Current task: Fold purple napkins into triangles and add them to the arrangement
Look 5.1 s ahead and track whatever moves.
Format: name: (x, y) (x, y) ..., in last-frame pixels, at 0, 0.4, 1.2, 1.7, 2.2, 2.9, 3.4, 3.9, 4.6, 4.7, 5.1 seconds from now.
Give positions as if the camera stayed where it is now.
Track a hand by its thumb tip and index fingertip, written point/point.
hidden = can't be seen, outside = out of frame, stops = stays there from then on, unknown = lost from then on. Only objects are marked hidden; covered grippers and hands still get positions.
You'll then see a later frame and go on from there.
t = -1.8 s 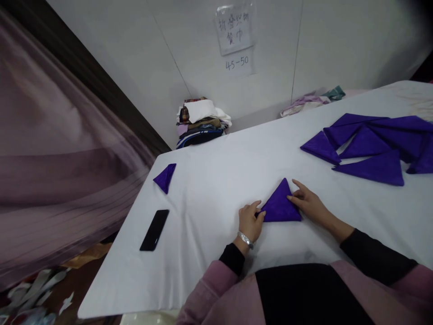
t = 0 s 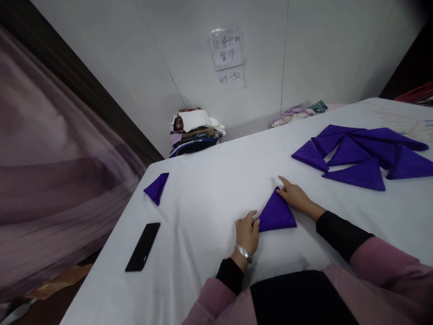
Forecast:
left hand: (257, 221)/(258, 212) (256, 226)/(253, 215) (255, 230)/(253, 229) (256, 231)/(255, 233) (245, 225)/(248, 227) (265, 213)/(261, 210) (257, 214)/(258, 219) (276, 218)/(275, 206) (287, 222)/(281, 206) stops
right hand: (278, 189)/(278, 177) (278, 190)/(277, 178) (279, 190)/(277, 179) (279, 190)/(277, 179) (277, 191)/(276, 188) (277, 191)/(276, 189) (278, 191)/(275, 189) (277, 190)/(276, 184) (280, 191)/(276, 192) stops

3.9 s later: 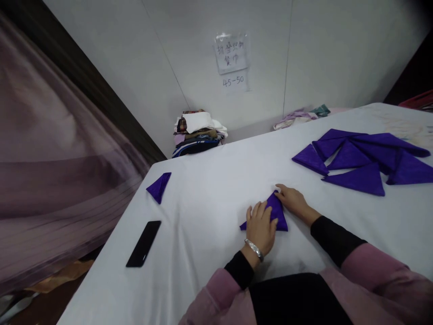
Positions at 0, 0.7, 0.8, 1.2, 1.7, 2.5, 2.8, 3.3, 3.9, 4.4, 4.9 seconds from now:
purple triangular folded napkin: (273, 214) (271, 210) (272, 210) (271, 209) (269, 216) (264, 218) (266, 219) (266, 219) (266, 219) (265, 220) (269, 218)
left hand: (274, 220)/(273, 207) (285, 224)/(279, 209) (286, 224)/(279, 209) (286, 223)/(278, 208) (287, 224)/(279, 207) (245, 232)/(243, 225) (245, 230)/(247, 227) (237, 231)/(247, 231) (246, 232)/(249, 229) (250, 230)/(250, 217) (262, 222)/(258, 209)
right hand: (276, 192)/(275, 186) (279, 194)/(275, 195) (279, 192)/(276, 195) (277, 190)/(275, 193) (268, 199)/(263, 190) (264, 218)/(257, 200) (269, 230)/(258, 207) unknown

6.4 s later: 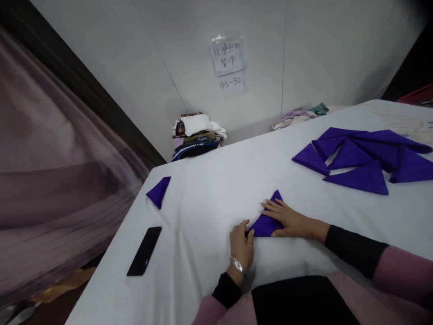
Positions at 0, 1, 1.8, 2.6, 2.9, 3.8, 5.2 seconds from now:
purple triangular folded napkin: (268, 223) (271, 222) (272, 221) (272, 214) (269, 223) (275, 217) (276, 217)
left hand: (250, 231)/(249, 221) (259, 231)/(260, 218) (277, 241)/(266, 217) (278, 220)/(268, 205) (280, 222)/(269, 206) (287, 224)/(270, 205) (278, 222)/(274, 210)

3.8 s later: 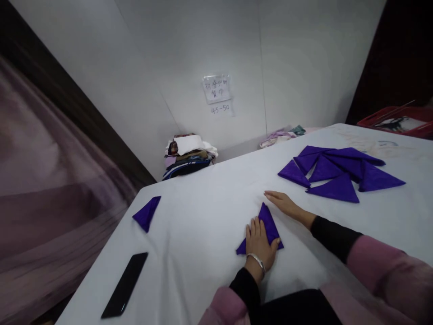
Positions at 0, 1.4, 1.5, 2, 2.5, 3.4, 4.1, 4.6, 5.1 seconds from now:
purple triangular folded napkin: (267, 231) (268, 232) (269, 232) (268, 238) (259, 232) (250, 221) (251, 221) (250, 220) (256, 229)
left hand: (278, 238)/(261, 220) (270, 236)/(265, 224) (269, 236)/(266, 224) (256, 241)/(250, 240) (243, 228)/(242, 219) (242, 241)/(244, 231) (240, 240)/(245, 230) (235, 241)/(244, 228) (233, 229)/(235, 218)
right hand: (267, 196)/(263, 192) (267, 209)/(265, 196) (267, 209)/(263, 195) (269, 212)/(259, 201) (273, 211)/(268, 213) (280, 228)/(269, 221) (275, 233)/(268, 217) (272, 224)/(263, 221) (274, 209)/(265, 206)

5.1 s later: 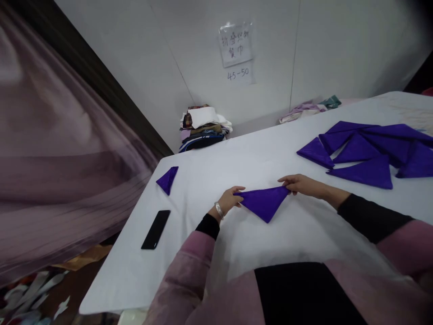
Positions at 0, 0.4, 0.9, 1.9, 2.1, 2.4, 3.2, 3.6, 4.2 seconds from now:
purple triangular folded napkin: (265, 202) (267, 204) (262, 207) (264, 209) stops
left hand: (242, 200)/(245, 191) (254, 203)/(253, 195) (253, 209)/(252, 198) (238, 214)/(241, 205) (238, 214)/(242, 205) (237, 215)/(244, 207) (235, 219)/(243, 207) stops
right hand: (286, 186)/(276, 183) (283, 187)/(277, 187) (266, 213)/(261, 195) (271, 208)/(258, 196) (264, 216)/(257, 198) (264, 219)/(258, 201) stops

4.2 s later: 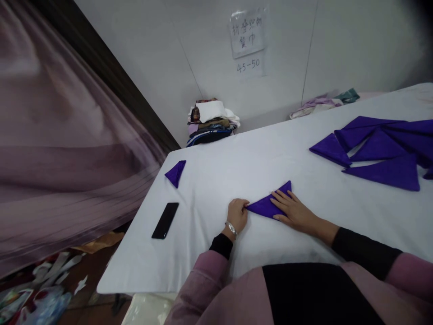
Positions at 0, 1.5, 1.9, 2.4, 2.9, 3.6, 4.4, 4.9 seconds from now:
purple triangular folded napkin: (270, 206) (275, 203) (276, 205) (278, 206) (279, 206) (279, 206) (282, 202) (284, 203)
left hand: (242, 211)/(250, 204) (265, 199)/(265, 202) (266, 199)/(265, 202) (265, 199)/(264, 202) (265, 199)/(265, 201) (265, 199)/(266, 202) (268, 203)/(272, 201) (277, 210)/(281, 191)
right hand: (274, 217)/(269, 199) (274, 216)/(268, 197) (279, 209)/(276, 193) (281, 202)/(277, 189) (287, 194)/(282, 184) (290, 188)/(285, 187) (290, 181)/(282, 176) (290, 175)/(284, 165)

